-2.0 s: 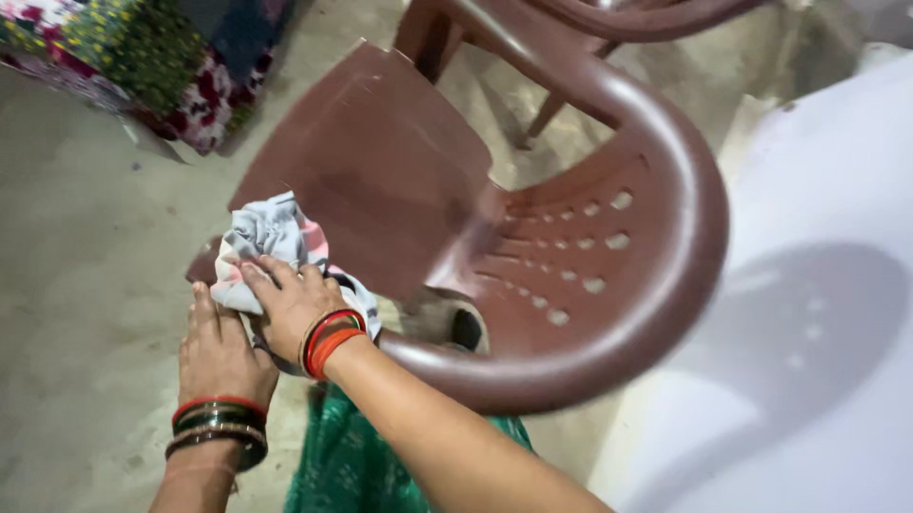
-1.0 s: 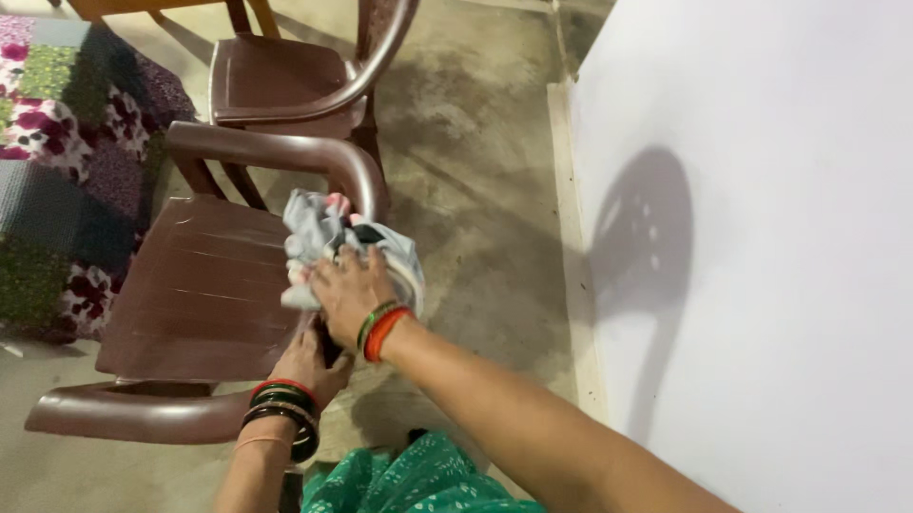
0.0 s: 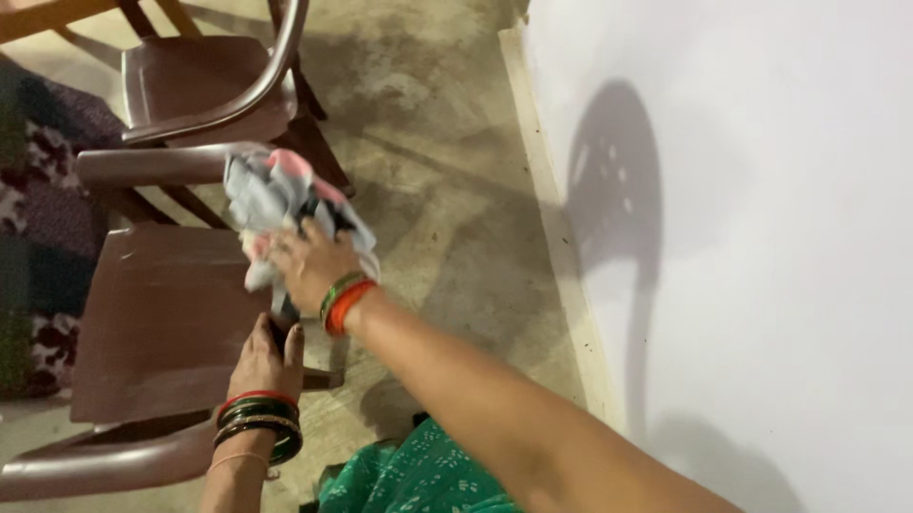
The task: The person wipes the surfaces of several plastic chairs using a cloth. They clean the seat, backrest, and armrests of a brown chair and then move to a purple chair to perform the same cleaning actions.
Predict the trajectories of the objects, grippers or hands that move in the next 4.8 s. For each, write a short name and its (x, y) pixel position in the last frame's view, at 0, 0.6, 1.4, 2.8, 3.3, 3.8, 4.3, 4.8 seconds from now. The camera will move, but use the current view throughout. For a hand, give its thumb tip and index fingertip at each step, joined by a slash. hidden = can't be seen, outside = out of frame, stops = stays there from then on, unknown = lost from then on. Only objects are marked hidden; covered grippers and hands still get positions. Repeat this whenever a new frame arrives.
grey, white and pink cloth: (294, 217) (286, 240) (223, 389) outside outside outside outside outside
left hand: (296, 334)/(260, 317) (302, 349)/(265, 317) (199, 467)/(181, 416) outside outside outside outside outside
right hand: (290, 275)/(262, 247) (282, 296)/(261, 262) (191, 468)/(179, 429) outside outside outside outside outside

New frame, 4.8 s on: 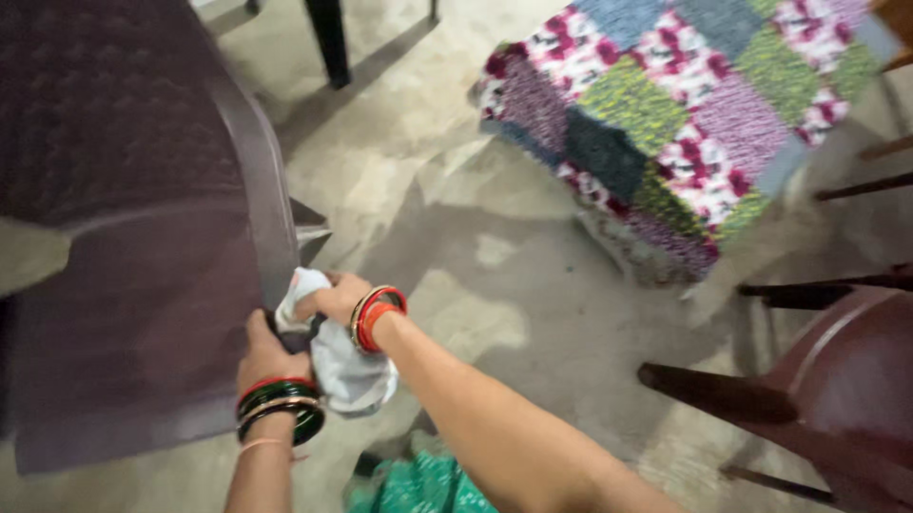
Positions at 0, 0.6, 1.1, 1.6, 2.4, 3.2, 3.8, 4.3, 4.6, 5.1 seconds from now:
grey, white and pink cloth: (337, 345) (427, 310) (425, 313) (458, 292) (521, 267) (491, 193) (489, 246) (463, 276) (472, 296) (492, 320)
purple plastic armchair with quilted backrest: (143, 271) (241, 297) (253, 314) (334, 300) (424, 288) (479, 268) (561, 347) stops
left hand: (311, 340)/(256, 310) (373, 327)/(358, 283) (377, 335)/(372, 291) (407, 319)/(392, 298) (482, 295)/(453, 280) (458, 236)/(430, 223) (458, 300)/(416, 282) (446, 341)/(421, 320) (470, 361)/(445, 346) (468, 374)/(444, 374)
right hand: (302, 318)/(311, 288) (388, 312)/(400, 268) (396, 318)/(401, 266) (435, 295)/(429, 253) (503, 261)/(490, 225) (469, 218)/(445, 166) (477, 291)/(446, 260) (474, 318)/(436, 316) (494, 331)/(456, 341) (490, 376)/(461, 359)

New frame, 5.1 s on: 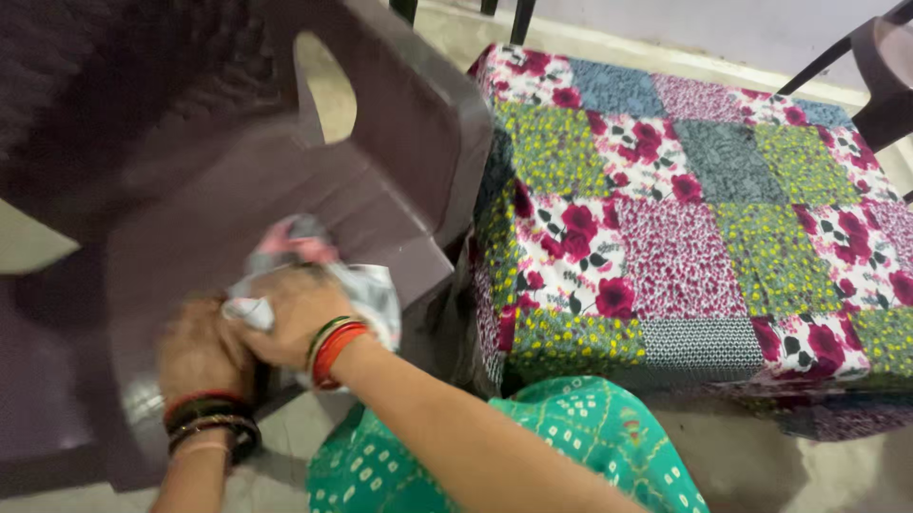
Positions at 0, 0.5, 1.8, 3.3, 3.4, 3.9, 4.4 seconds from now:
grey, white and pink cloth: (317, 285) (289, 306) (371, 255) (344, 249) (342, 250) (236, 277) (257, 214)
left hand: (233, 313)/(214, 292) (210, 293)/(193, 275) (231, 299)/(213, 290) (300, 323)/(276, 296) (291, 327)/(271, 298) (188, 315)/(154, 280) (210, 313)/(176, 283)
right hand: (246, 329)/(241, 285) (219, 299)/(222, 269) (312, 237)/(333, 210) (304, 281)/(302, 236) (305, 289)/(307, 239) (208, 320)/(174, 274) (217, 243)/(222, 197)

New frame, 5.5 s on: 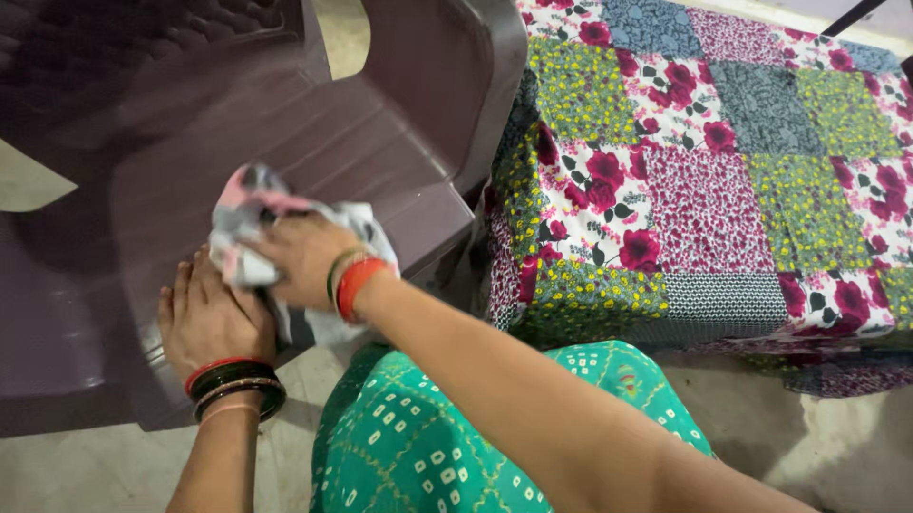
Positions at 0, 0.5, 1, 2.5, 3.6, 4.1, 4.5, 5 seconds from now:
grey, white and pink cloth: (292, 245) (337, 228) (341, 236) (311, 215) (260, 235) (174, 293) (83, 266) outside
left hand: (240, 282)/(214, 250) (254, 265)/(230, 251) (268, 262)/(240, 242) (280, 264)/(243, 237) (226, 305)/(201, 262) outside outside outside
right hand: (266, 283)/(246, 231) (316, 266)/(304, 215) (327, 289)/(315, 224) (288, 265)/(282, 205) (225, 280)/(226, 220) (171, 327)/(94, 289) (83, 281)/outside outside

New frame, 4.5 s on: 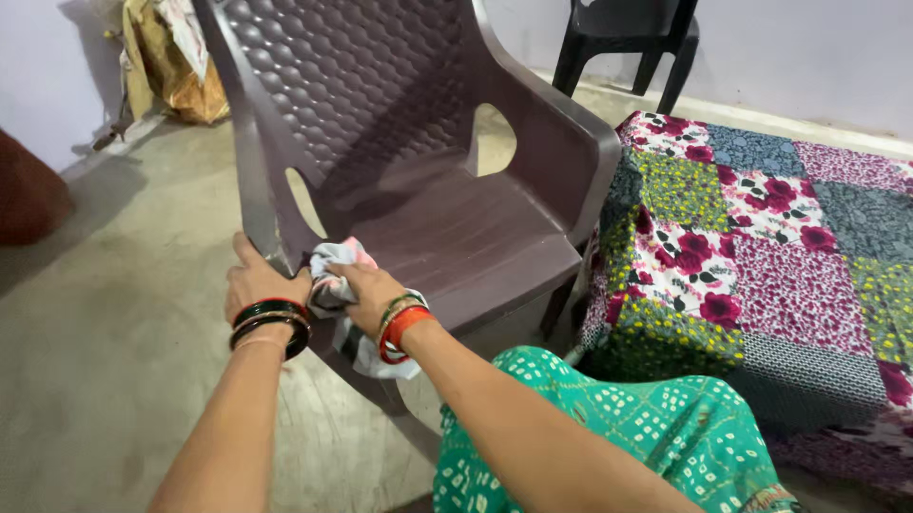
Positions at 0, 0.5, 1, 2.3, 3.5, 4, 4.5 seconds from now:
grey, white and pink cloth: (357, 299) (311, 295) (263, 241) (255, 252) (258, 231) (231, 217) (328, 351)
left hand: (307, 271)/(232, 233) (252, 237)/(240, 241) (260, 242)/(205, 234) (232, 240)/(193, 224) (244, 244)/(210, 220) (237, 255)/(204, 234) (318, 298)/(308, 287)
right hand: (355, 307)/(329, 266) (296, 291)/(292, 258) (250, 257)/(243, 219) (285, 314)/(279, 262) (262, 273)/(266, 225) (222, 255)/(228, 219) (302, 339)/(324, 319)

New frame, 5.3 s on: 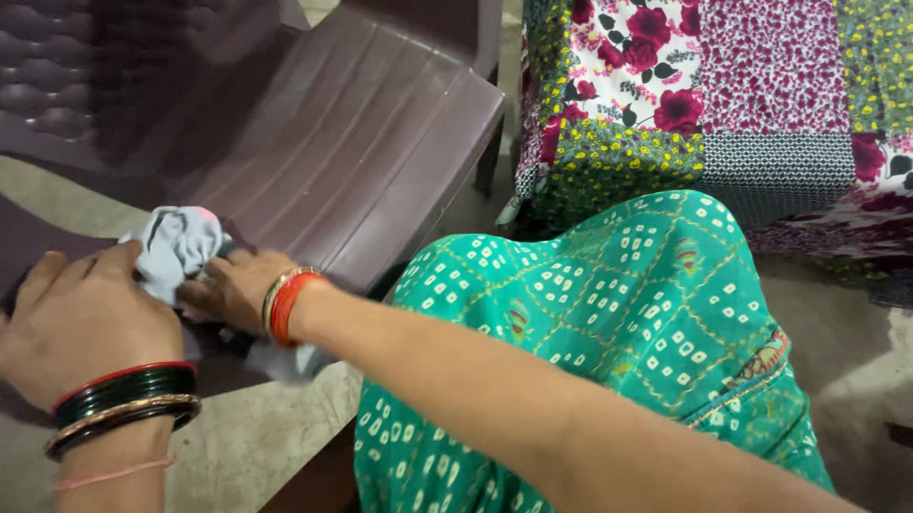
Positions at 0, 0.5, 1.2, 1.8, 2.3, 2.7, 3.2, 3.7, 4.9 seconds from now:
grey, white and pink cloth: (207, 271) (251, 258) (367, 141) (308, 101) (365, 180) (406, 75) (405, 95) (419, 62) (433, 128)
left hand: (150, 289)/(135, 264) (242, 303)/(202, 240) (325, 232)/(274, 201) (325, 232)/(279, 204) (321, 219)/(277, 203) (386, 171)/(348, 148) (396, 167)/(353, 133) (390, 162)/(349, 135) (397, 149)/(354, 114)
right hand: (219, 305)/(193, 284) (267, 321)/(243, 303) (343, 207)/(328, 163) (309, 148)/(285, 123) (380, 228)/(352, 194) (394, 145)/(394, 87) (403, 153)/(385, 115) (390, 107)/(394, 74) (420, 173)/(410, 140)

